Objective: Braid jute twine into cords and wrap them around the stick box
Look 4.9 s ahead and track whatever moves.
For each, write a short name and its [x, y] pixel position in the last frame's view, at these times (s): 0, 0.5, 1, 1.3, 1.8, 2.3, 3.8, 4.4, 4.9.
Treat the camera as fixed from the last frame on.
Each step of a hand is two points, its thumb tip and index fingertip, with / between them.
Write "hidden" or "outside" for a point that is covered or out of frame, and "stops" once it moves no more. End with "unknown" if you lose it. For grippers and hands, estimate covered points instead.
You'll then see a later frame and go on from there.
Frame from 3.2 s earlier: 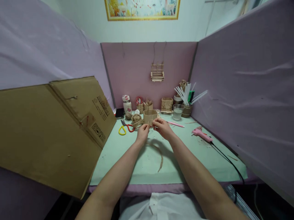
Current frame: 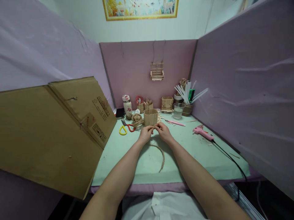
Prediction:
braided jute twine cord: [153, 145] [154, 146] [154, 147] [155, 148] [155, 148] [156, 149] [156, 148] [160, 148] [158, 149]
left hand: [153, 129]/[156, 130] [154, 129]/[156, 131] [155, 129]/[155, 130] [153, 129]/[154, 130] [153, 129]/[154, 129] [154, 129]/[153, 129] [156, 128]/[153, 127] [161, 133]/[161, 136] [159, 130]/[160, 132]
right hand: [156, 127]/[155, 129] [156, 126]/[156, 128] [156, 127]/[156, 126] [156, 127]/[156, 124] [156, 128]/[157, 124] [154, 128]/[158, 125] [154, 127]/[154, 128] [162, 123]/[162, 125] [163, 120]/[163, 123]

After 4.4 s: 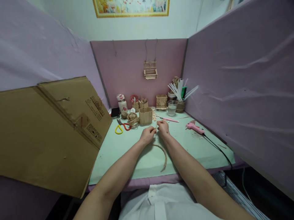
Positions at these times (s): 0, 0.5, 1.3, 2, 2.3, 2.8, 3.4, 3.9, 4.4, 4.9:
left hand: [155, 130]/[155, 133] [153, 127]/[155, 129] [153, 127]/[154, 129] [157, 130]/[157, 131] [156, 128]/[156, 130] [150, 126]/[150, 129] [150, 128]/[152, 128] [151, 127]/[152, 129] [148, 126]/[149, 127] [150, 125]/[150, 126]
right hand: [157, 121]/[157, 123] [157, 117]/[157, 120] [151, 123]/[153, 124] [156, 120]/[157, 123] [156, 120]/[156, 124] [151, 126]/[149, 125] stops

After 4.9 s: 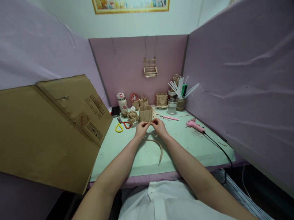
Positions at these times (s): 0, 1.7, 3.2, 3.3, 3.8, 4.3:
braided jute twine cord: [151, 140] [158, 143] [154, 142] stops
left hand: [150, 123]/[150, 124] [156, 128]/[157, 132] [152, 126]/[153, 121] [151, 126]/[152, 119] [152, 127]/[152, 126] [153, 126]/[154, 128]
right hand: [151, 122]/[150, 123] [157, 119]/[157, 121] [153, 116]/[151, 126] [153, 116]/[151, 124] [150, 122]/[151, 124] [154, 118]/[156, 121]

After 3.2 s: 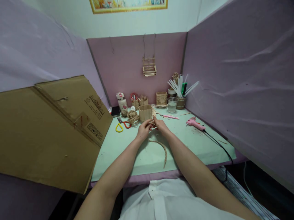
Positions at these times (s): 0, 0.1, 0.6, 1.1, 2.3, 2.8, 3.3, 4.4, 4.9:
left hand: [151, 125]/[153, 120] [151, 125]/[152, 118] [152, 126]/[152, 126] [153, 125]/[154, 128] [148, 124]/[150, 126] [148, 125]/[150, 126] [150, 125]/[150, 126] [149, 123]/[149, 126] [148, 124]/[148, 124]
right hand: [153, 115]/[151, 125] [152, 116]/[151, 123] [150, 121]/[151, 123] [154, 117]/[156, 120] [150, 123]/[150, 124] [149, 125]/[149, 126] [150, 123]/[149, 124] [150, 122]/[151, 120] [150, 122]/[150, 121]

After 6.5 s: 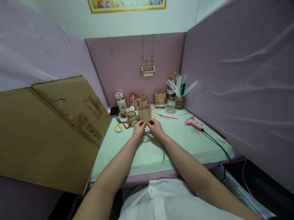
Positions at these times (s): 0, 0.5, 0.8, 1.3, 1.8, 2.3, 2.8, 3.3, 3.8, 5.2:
braided jute twine cord: [150, 140] [152, 141] [156, 141] [154, 142] [152, 142] [152, 141] [155, 143] [152, 140] stops
left hand: [148, 122]/[146, 123] [150, 126]/[150, 128] [155, 128]/[154, 131] [154, 125]/[153, 125] [151, 123]/[149, 125] [150, 121]/[149, 124] [154, 124]/[153, 127] [148, 122]/[148, 123] stops
right hand: [147, 122]/[148, 124] [151, 121]/[151, 123] [156, 120]/[156, 121] [153, 117]/[154, 118] [150, 119]/[150, 121] [149, 119]/[149, 124] [155, 118]/[155, 121] [152, 121]/[152, 121] [150, 120]/[150, 122] [149, 122]/[148, 123]

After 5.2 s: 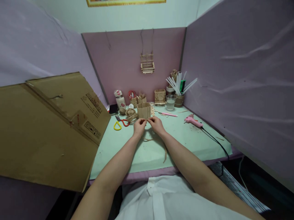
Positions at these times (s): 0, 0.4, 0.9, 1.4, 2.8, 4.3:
left hand: [147, 121]/[146, 121] [147, 120]/[146, 121] [148, 120]/[146, 120] [147, 120]/[146, 120] [153, 124]/[154, 127] [154, 124]/[155, 124]
right hand: [148, 119]/[147, 121] [148, 120]/[147, 121] [149, 119]/[148, 121] [149, 120]/[148, 121] [154, 117]/[154, 119] [153, 115]/[154, 118]

